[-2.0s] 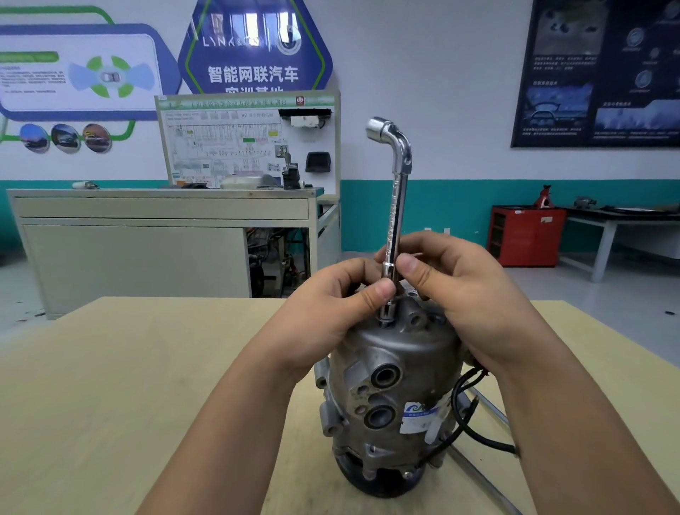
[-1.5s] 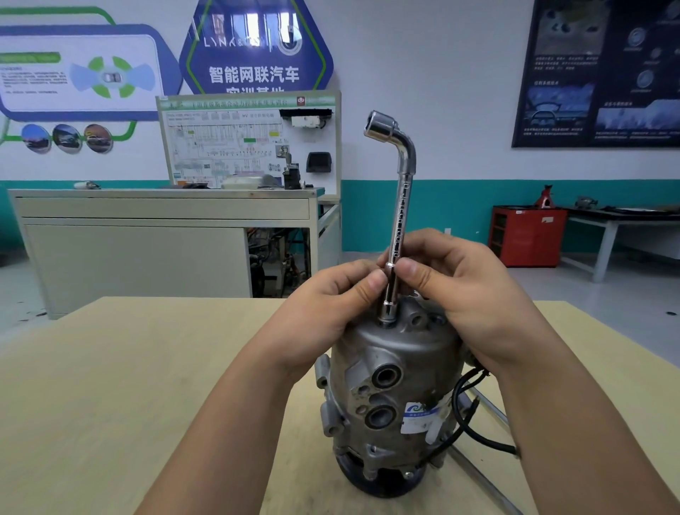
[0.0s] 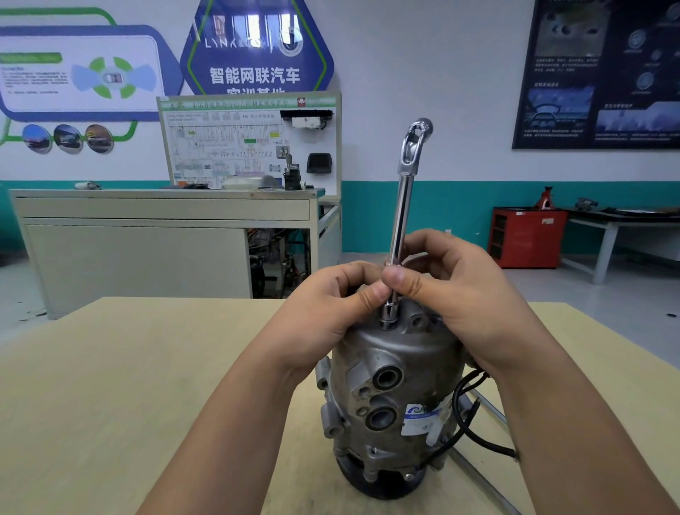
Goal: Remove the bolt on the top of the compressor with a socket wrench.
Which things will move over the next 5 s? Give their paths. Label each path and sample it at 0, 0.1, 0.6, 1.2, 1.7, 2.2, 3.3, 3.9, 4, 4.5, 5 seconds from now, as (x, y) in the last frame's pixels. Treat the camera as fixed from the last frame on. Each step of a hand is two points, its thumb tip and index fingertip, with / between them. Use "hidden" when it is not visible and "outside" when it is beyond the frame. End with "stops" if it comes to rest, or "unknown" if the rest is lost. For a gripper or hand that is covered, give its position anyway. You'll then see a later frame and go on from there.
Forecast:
left hand: (388, 287)/(393, 287) (398, 286)/(390, 290) (384, 288)/(412, 286) (400, 304)/(391, 304) (391, 294)/(399, 298) (401, 304)/(403, 294) (393, 290)/(408, 286) (396, 303)/(393, 294) (397, 307)/(385, 298) (393, 286)/(404, 284) (396, 294)/(394, 299)
right hand: (382, 276)/(378, 260) (382, 276)/(377, 258) (386, 267)/(364, 263) (387, 267)/(373, 257) (389, 261)/(365, 258) (387, 267)/(372, 257) (392, 266)/(385, 262) (382, 272)/(380, 259) (383, 270)/(377, 262) (384, 262)/(365, 263) (392, 269)/(385, 264)

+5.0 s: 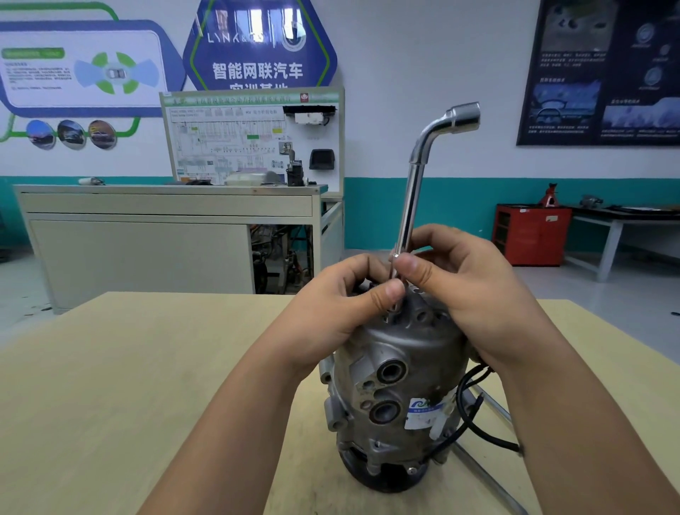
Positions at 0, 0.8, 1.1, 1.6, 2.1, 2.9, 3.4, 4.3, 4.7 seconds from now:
chrome L-shaped socket wrench: (409, 207) (412, 205) (417, 205) (462, 199) (467, 202) (464, 206) (461, 206) (411, 186) (395, 205)
steel flange bolt: hidden hidden (390, 316) (396, 310) (378, 295) (206, 418) (205, 426) stops
left hand: (400, 288)/(399, 294) (415, 302)/(397, 291) (385, 275)/(404, 281) (387, 302)/(397, 302) (378, 271)/(378, 268) (219, 393)/(193, 399) (211, 380)/(192, 404) (352, 244)/(389, 263) (357, 252)/(388, 257)
right hand: (397, 263)/(390, 258) (381, 269)/(377, 256) (403, 262)/(391, 240) (424, 247)/(411, 229) (432, 241)/(416, 226) (428, 244)/(413, 229) (427, 243)/(412, 232) (381, 215)/(383, 216) (369, 230)/(374, 228)

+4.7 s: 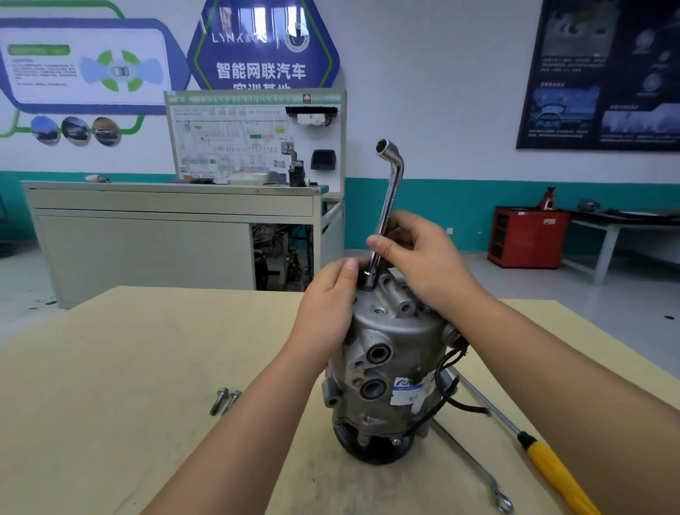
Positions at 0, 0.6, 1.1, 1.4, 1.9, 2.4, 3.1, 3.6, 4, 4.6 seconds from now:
left hand: (352, 253)/(379, 257) (369, 261)/(379, 252) (376, 265)/(365, 267) (369, 265)/(382, 257) (372, 267)/(381, 263) (371, 263)/(386, 258) (377, 268)/(382, 261) (375, 268)/(380, 263) (376, 266)/(381, 258) (376, 266)/(377, 262)
right hand: (363, 234)/(367, 232) (367, 237)/(354, 240) (360, 244)/(372, 244) (366, 244)/(365, 238) (357, 248)/(367, 246) (366, 245)/(355, 241) (365, 241)/(360, 241) (361, 244)/(363, 242) (367, 244)/(356, 236) (365, 240)/(355, 241)

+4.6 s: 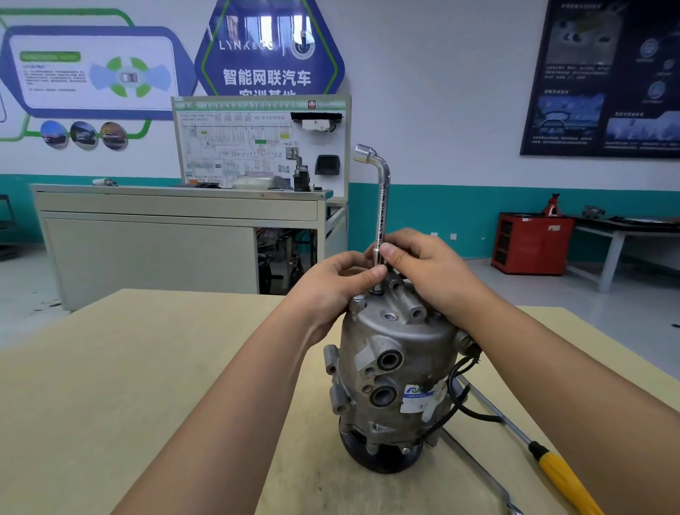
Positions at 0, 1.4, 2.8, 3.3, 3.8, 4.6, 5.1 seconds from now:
left hand: (385, 271)/(386, 268) (380, 265)/(391, 265) (392, 275)/(378, 275) (393, 277)/(376, 276) (384, 271)/(397, 265) stops
right hand: (375, 245)/(363, 246) (376, 250)/(362, 248) (384, 208)/(385, 196) (366, 140)/(362, 145) (366, 149)/(364, 157) (398, 156)/(394, 163) (393, 147)/(392, 168)

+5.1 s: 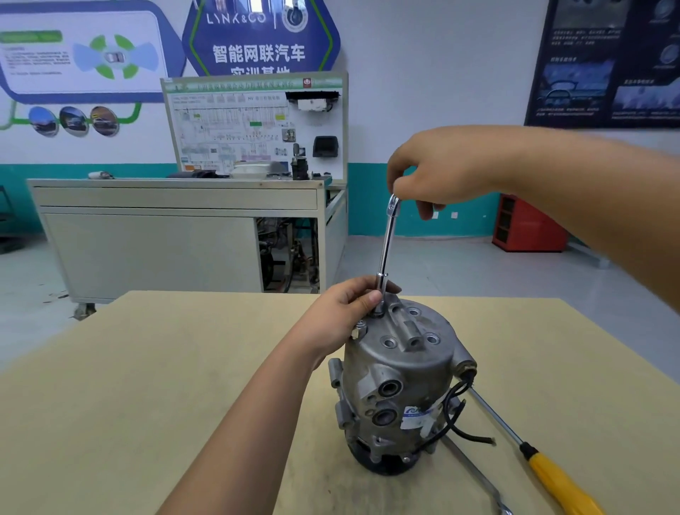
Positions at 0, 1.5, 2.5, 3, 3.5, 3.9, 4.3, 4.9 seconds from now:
right hand: (392, 181)/(391, 197) (379, 191)/(383, 209) (401, 184)/(391, 194) (358, 188)/(379, 195) (369, 198)/(357, 177) (385, 195)/(369, 188) (373, 179)/(380, 200) (396, 187)/(390, 188)

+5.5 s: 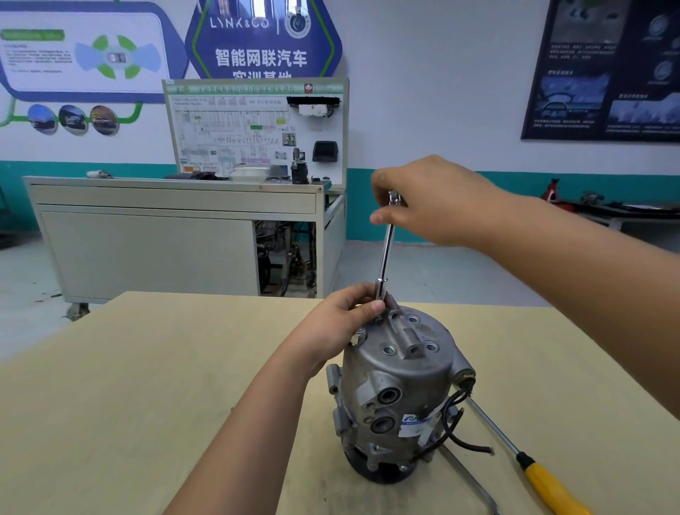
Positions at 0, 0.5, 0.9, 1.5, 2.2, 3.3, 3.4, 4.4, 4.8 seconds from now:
right hand: (365, 213)/(382, 206) (376, 213)/(356, 187) (376, 201)/(370, 198) (387, 193)/(372, 181) (401, 186)/(376, 188) (368, 212)/(359, 188) (369, 214)/(350, 188) (368, 189)/(370, 199) (370, 186)/(387, 195)

